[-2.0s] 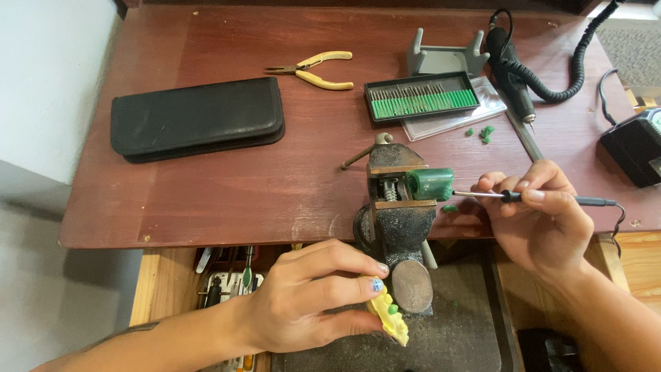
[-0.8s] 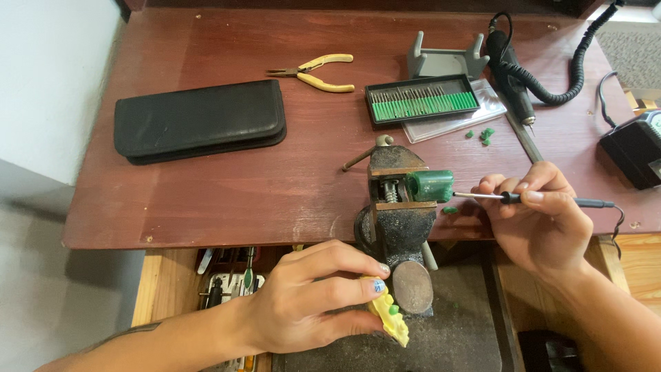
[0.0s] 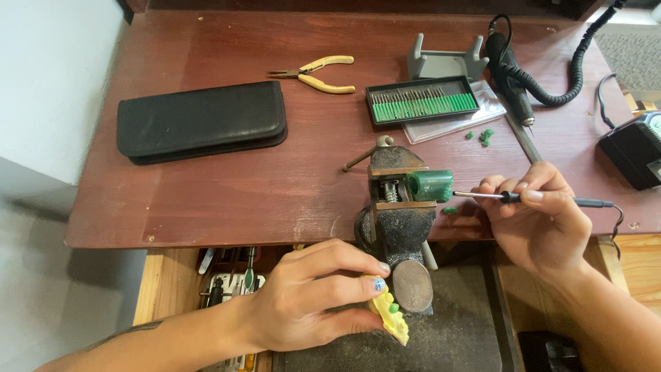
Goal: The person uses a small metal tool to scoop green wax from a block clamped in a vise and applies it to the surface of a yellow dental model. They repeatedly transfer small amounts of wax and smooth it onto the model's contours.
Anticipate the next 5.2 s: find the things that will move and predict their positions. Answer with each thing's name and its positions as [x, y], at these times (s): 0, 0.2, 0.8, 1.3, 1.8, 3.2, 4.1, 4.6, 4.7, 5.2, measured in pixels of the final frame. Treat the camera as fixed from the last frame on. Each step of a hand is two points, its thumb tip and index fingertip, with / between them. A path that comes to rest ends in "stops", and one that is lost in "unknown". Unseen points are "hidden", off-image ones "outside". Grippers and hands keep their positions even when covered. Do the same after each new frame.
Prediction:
electric wax pen with metal tip: [534, 198] [534, 199] [525, 285] [514, 291] [509, 289] stops
right hand: [528, 199]/[528, 194] [525, 197]/[528, 193] [519, 289]/[514, 282] [497, 300]/[497, 293] [496, 288]/[499, 291] [494, 290]/[493, 287] [495, 290]/[495, 289] [493, 293]/[490, 289] stops

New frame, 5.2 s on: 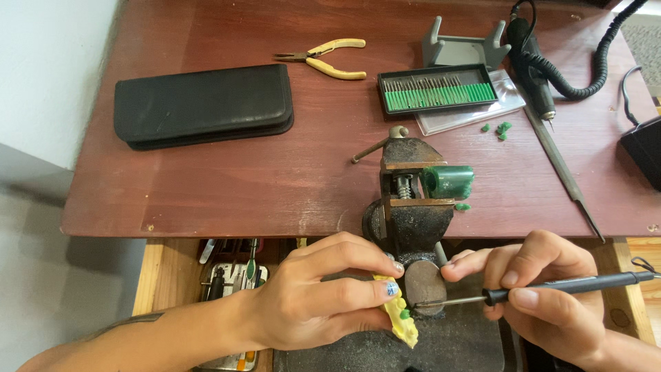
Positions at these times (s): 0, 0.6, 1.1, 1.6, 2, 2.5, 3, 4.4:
electric wax pen with metal tip: [532, 290] [530, 291] [531, 291] [540, 302] [535, 301] [534, 302] [536, 300] [569, 214]
left hand: [396, 322]/[385, 295] [395, 324]/[384, 297] [395, 325]/[384, 299] [399, 336]/[387, 310] [404, 336]/[390, 315] [404, 336]/[390, 315] [402, 336]/[392, 315] [396, 329]/[382, 300]
right hand: [518, 293]/[514, 290] [517, 293]/[513, 290] [518, 292]/[514, 288] [532, 306]/[524, 298] [526, 304]/[523, 296] [521, 304]/[521, 300] [524, 304]/[521, 299] [573, 213]/[562, 208]

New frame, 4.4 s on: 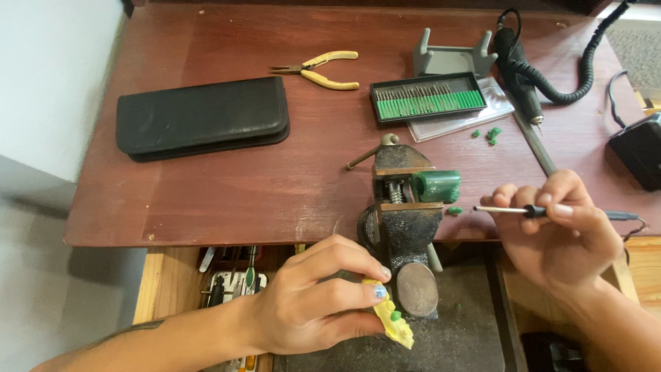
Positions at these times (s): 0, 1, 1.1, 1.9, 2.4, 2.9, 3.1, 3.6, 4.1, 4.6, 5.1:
electric wax pen with metal tip: [555, 213] [541, 207] [540, 207] [541, 207] [540, 206] [540, 206] [540, 206] [541, 207] [531, 290] [521, 293] [516, 287]
left hand: [389, 328]/[375, 299] [388, 328]/[376, 294] [388, 328]/[376, 294] [388, 327]/[377, 294] [386, 328]/[377, 294] [388, 326]/[379, 292] [387, 326]/[378, 292] [388, 327]/[378, 292] [389, 326]/[378, 291] [387, 322]/[375, 293] [381, 316]/[377, 281]
right hand: [559, 212]/[548, 207] [536, 210]/[534, 204] [538, 211]/[535, 204] [539, 211]/[535, 204] [538, 210]/[535, 203] [537, 210]/[536, 202] [540, 209]/[534, 203] [537, 210]/[536, 202] [522, 294]/[520, 290] [507, 298]/[509, 291] [507, 295]/[506, 286]

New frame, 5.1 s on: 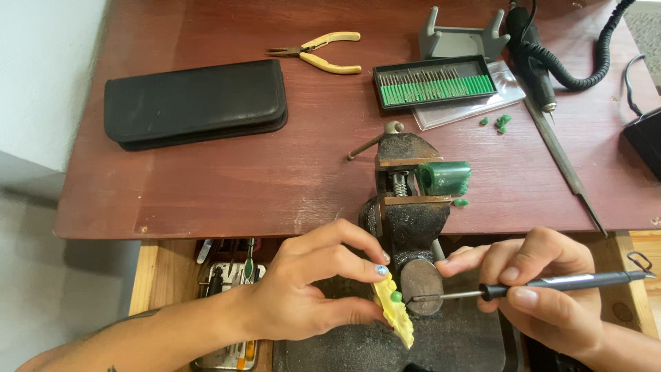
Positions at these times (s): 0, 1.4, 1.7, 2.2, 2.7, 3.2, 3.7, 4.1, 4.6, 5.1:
yellow dental model: [393, 307] [397, 308] [399, 308] [384, 311] [379, 309] [370, 305] [370, 291] stops
left hand: [382, 316]/[379, 279] [391, 316]/[378, 293] [412, 350]/[381, 295] [383, 319]/[388, 283] [375, 317]/[382, 284] [360, 305]/[381, 281] [342, 284]/[381, 265] [341, 278]/[378, 267] [343, 278]/[380, 264] [346, 282]/[380, 264]
right hand: [517, 295]/[516, 285] [524, 290]/[518, 280] [519, 289]/[516, 280] [534, 295]/[525, 288] [517, 293]/[515, 284] [521, 299]/[518, 286] [527, 303]/[522, 290] [524, 303]/[519, 290] [517, 298]/[516, 286] [519, 296]/[517, 286]

